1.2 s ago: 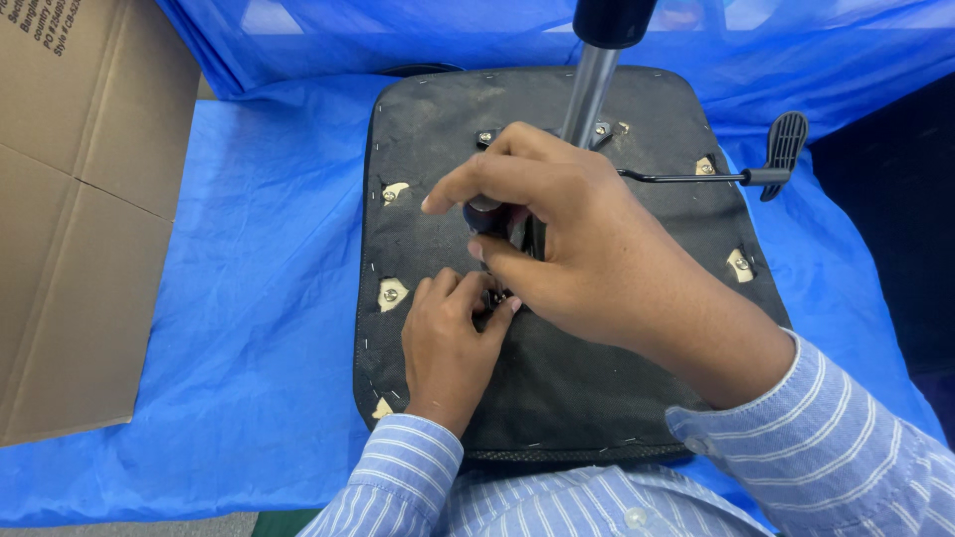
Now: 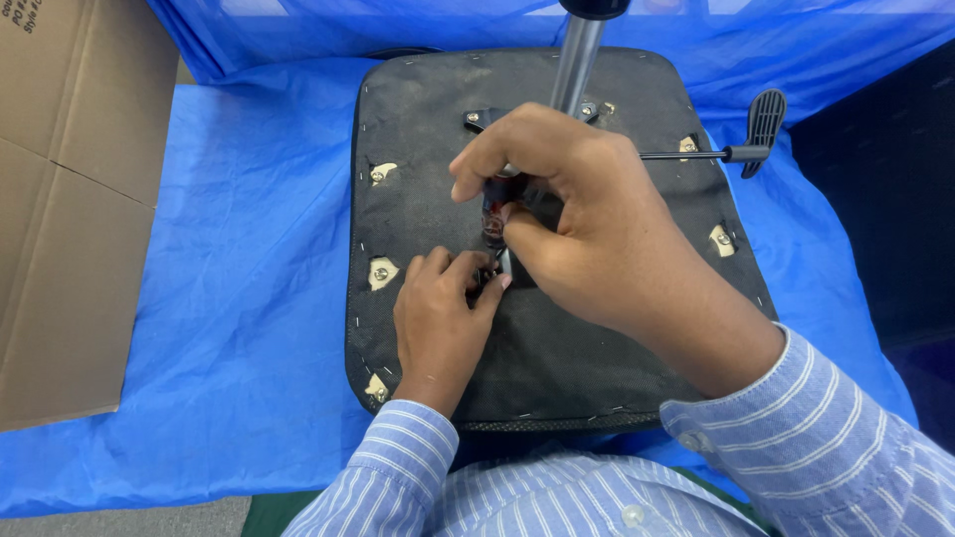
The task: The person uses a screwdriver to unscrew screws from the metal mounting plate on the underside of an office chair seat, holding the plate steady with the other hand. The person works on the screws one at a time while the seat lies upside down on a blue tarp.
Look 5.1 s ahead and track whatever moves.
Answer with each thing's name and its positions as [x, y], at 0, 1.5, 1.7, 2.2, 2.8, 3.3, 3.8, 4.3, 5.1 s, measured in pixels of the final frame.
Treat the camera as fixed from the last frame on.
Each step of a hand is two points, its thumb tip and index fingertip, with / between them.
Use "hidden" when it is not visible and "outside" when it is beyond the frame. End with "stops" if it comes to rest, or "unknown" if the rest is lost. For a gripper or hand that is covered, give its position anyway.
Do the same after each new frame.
dark-handled screwdriver: [498, 206] [489, 201] [495, 195] [493, 199] [488, 206] [494, 209] [495, 212] [494, 203] [478, 200]
right hand: [505, 214]/[467, 195] [491, 217]/[452, 190] [492, 211]/[466, 178] [492, 214]/[462, 195] [477, 231]/[446, 209] [493, 229]/[461, 221] [520, 219]/[472, 204] [505, 223]/[463, 202] [463, 225]/[433, 185]

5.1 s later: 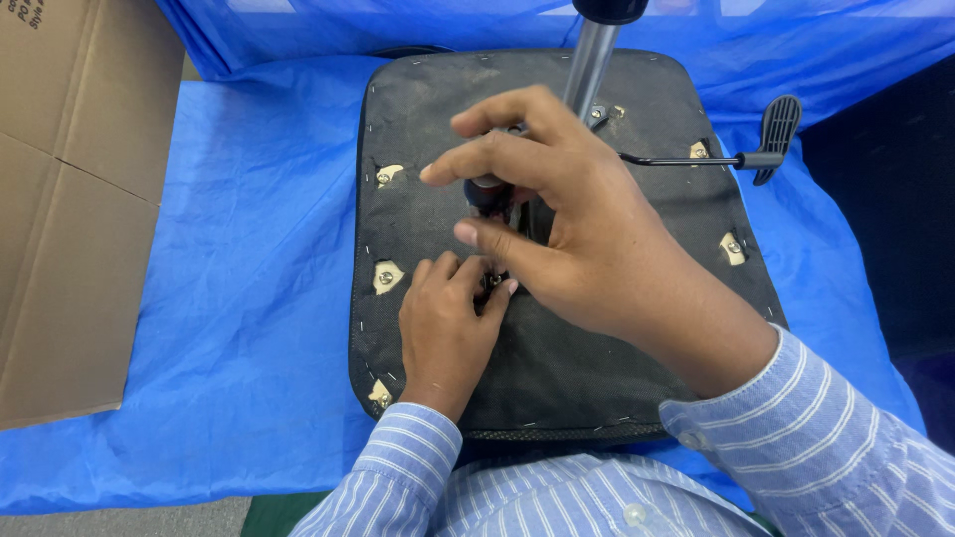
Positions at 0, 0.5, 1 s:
right hand: [473, 227]/[445, 187] [465, 238]/[457, 220] [488, 224]/[466, 216]

